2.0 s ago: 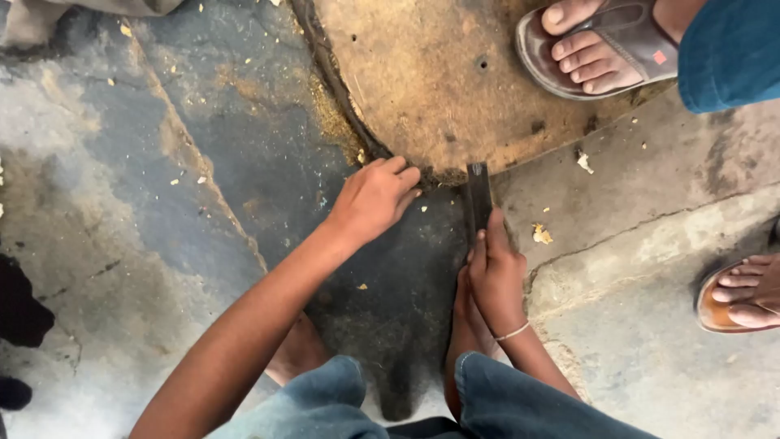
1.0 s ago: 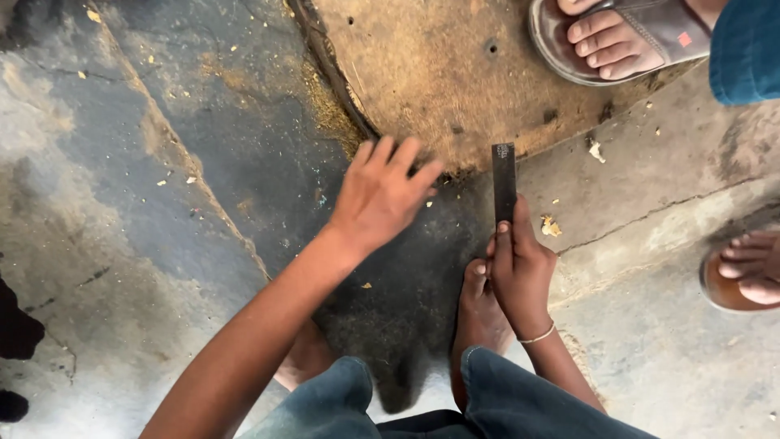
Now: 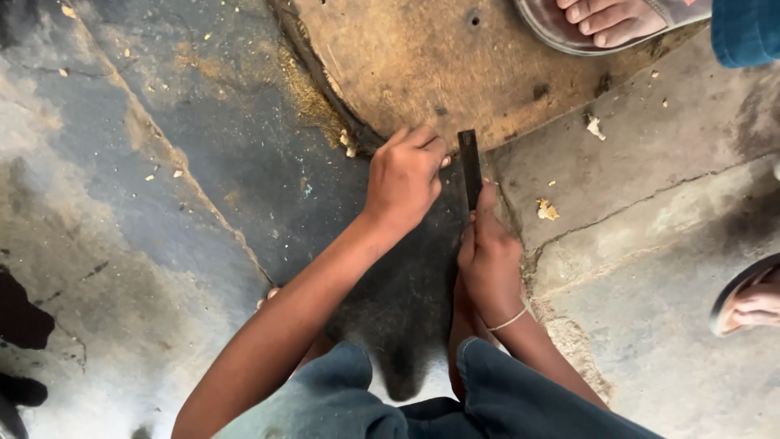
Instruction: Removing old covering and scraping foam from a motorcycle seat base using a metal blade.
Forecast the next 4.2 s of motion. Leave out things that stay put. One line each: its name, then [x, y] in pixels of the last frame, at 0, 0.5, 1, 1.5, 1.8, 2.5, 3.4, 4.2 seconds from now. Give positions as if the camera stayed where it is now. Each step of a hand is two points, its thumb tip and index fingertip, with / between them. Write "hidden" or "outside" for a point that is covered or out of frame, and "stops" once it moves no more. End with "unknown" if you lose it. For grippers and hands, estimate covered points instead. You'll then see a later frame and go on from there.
flat dark metal blade: [470, 169] [462, 163] [459, 170] [450, 163] [457, 174] [441, 152] [491, 169] [447, 183]
left hand: [426, 166]/[436, 155] [433, 166]/[448, 150] [434, 164]/[443, 143] [441, 156]/[446, 151] [450, 154]/[441, 145] [428, 132]/[426, 133] [437, 165]/[438, 163] [427, 149]/[432, 138]
right hand: [473, 224]/[491, 179] [464, 221]/[482, 170] [459, 223]/[474, 181] [453, 209]/[468, 168] [458, 220]/[475, 179] [448, 205]/[462, 161] [484, 215]/[501, 176] [450, 233]/[464, 190]

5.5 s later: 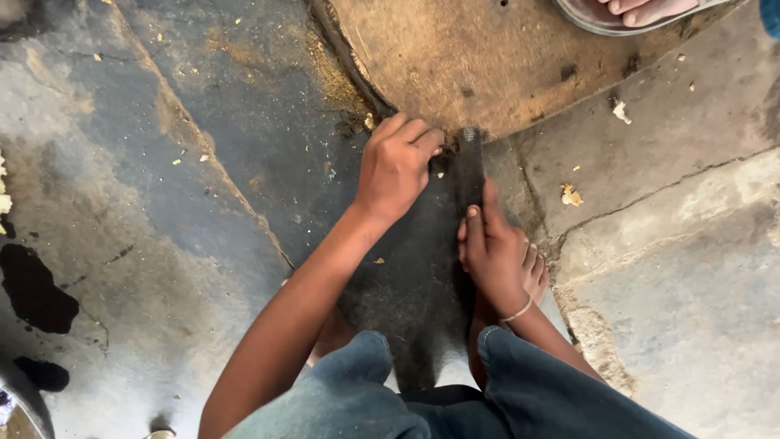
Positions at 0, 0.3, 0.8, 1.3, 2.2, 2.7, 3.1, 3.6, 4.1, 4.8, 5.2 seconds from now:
flat dark metal blade: [470, 169] [457, 170] [453, 168] [451, 164] [450, 143] [447, 161] [447, 146] [445, 171] [438, 133] [469, 179] [494, 151]
left hand: [430, 147]/[440, 136] [424, 143]/[434, 128] [424, 147]/[433, 138] [425, 146]/[434, 129] [424, 149]/[439, 134] [427, 152]/[433, 142] [434, 149]/[433, 148] [428, 158]/[431, 144] [424, 153]/[435, 145] [291, 122]/[284, 81] [435, 126]/[419, 141]
right hand: [470, 210]/[482, 172] [458, 211]/[476, 173] [457, 208]/[472, 168] [457, 210]/[472, 166] [451, 187]/[468, 142] [452, 214]/[467, 169] [449, 196]/[465, 151] [448, 221]/[463, 173] [444, 192]/[462, 135] [481, 216]/[489, 170] [491, 201]/[504, 160]

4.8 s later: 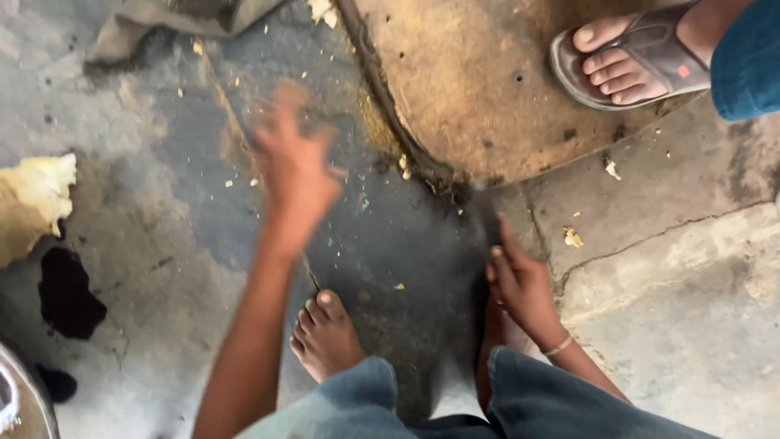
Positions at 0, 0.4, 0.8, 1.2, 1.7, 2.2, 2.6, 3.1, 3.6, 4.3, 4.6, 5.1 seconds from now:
flat dark metal blade: [484, 219] [506, 197] [455, 186] [440, 180] [460, 167] [444, 177] [439, 185] [482, 203] [446, 189] [503, 188] [496, 180] [477, 176]
left hand: [339, 164]/[337, 132] [453, 174]/[438, 186] [433, 161]/[432, 181] [428, 162]/[425, 184] [426, 170]/[421, 192] [427, 172]/[423, 197] [427, 174]/[422, 199] [413, 181]/[396, 208] [410, 182]/[398, 200] [436, 161]/[433, 139] [426, 144]/[436, 140] [423, 157]/[430, 152]
right hand: [494, 253]/[501, 213] [503, 239]/[514, 205] [452, 225]/[473, 185] [435, 223]/[458, 186] [446, 201]/[443, 213] [433, 210]/[435, 221] [429, 218]/[436, 223] [466, 238]/[466, 255] [444, 225]/[457, 230] [487, 227]/[491, 245] [481, 220]/[482, 236] [465, 216]/[467, 229]

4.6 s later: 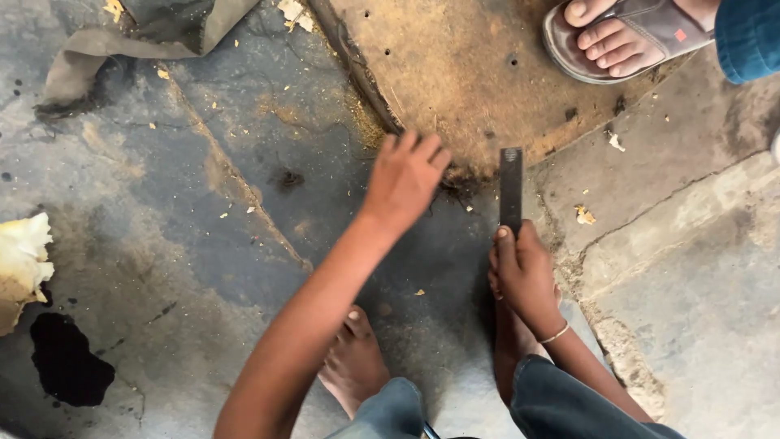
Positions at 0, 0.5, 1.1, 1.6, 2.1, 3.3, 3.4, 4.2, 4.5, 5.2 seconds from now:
flat dark metal blade: [511, 188] [489, 184] [459, 186] [457, 200] [453, 176] [464, 196] [461, 163] [453, 229] [490, 180] [467, 209]
left hand: [433, 157]/[443, 151] [431, 169]/[438, 164] [426, 163]/[439, 157] [418, 159]/[433, 152] [425, 156]/[428, 153] [419, 153]/[425, 143] [424, 150]/[430, 140] [418, 152]/[423, 143] [438, 172]/[444, 150] [434, 164]/[436, 156]
right hand: [499, 229]/[502, 245] [482, 227]/[485, 239] [469, 240]/[478, 188] [472, 264]/[473, 212] [468, 237]/[470, 186] [480, 260]/[482, 207] [475, 229]/[481, 173] [480, 273]/[467, 235] [490, 230]/[507, 182] [485, 241]/[477, 219]

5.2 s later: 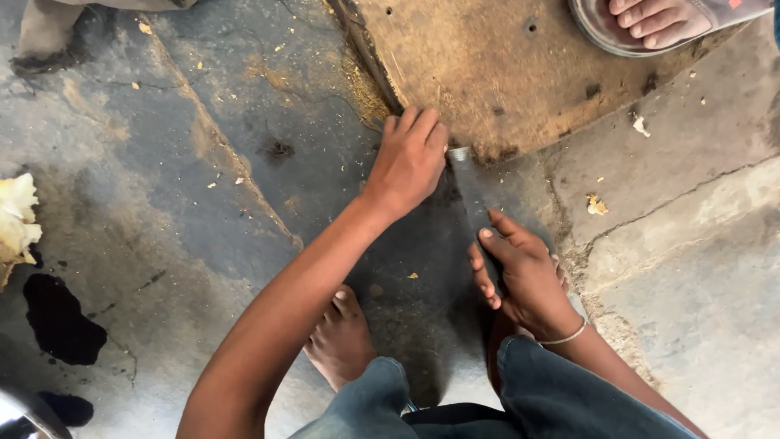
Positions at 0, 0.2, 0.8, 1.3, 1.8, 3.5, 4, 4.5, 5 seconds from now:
flat dark metal blade: [470, 198] [470, 196] [461, 160] [454, 157] [510, 173] hidden [434, 190] [398, 198] [470, 154]
left hand: [437, 147]/[439, 138] [439, 149]/[442, 139] [435, 149]/[439, 137] [432, 150]/[436, 135] [426, 154]/[428, 139] [435, 162]/[441, 155] [430, 153]/[432, 145] [432, 146]/[434, 138] [434, 147]/[437, 138]
right hand: [486, 234]/[481, 209] [488, 231]/[471, 205] [469, 215]/[482, 170] [461, 214]/[474, 165] [507, 224]/[524, 186] unknown

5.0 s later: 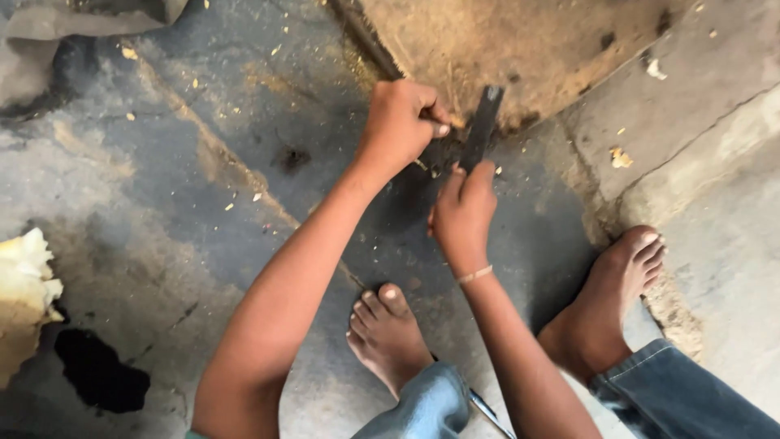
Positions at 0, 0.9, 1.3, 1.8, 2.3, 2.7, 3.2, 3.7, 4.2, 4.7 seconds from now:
flat dark metal blade: [481, 127] [491, 162] [454, 191] [509, 148] [455, 154] [461, 137] [508, 126] [575, 117] [586, 96] hidden
left hand: [444, 126]/[446, 116] [444, 113]/[455, 109] [445, 112]/[452, 110] [437, 118]/[439, 105] [443, 121]/[447, 121] [445, 130]/[445, 130] [272, 55]/[269, 1] [453, 136]/[454, 134] [428, 132]/[448, 125] [416, 130]/[432, 113]
right hand: [448, 176]/[454, 183] [453, 206]/[455, 209] [437, 233]/[440, 237] [480, 186]/[482, 193] [431, 188]/[439, 195] [431, 185]/[439, 192] [471, 172]/[474, 174] [527, 159]/[526, 158] [537, 140]/[535, 141] [581, 196]/[582, 192]

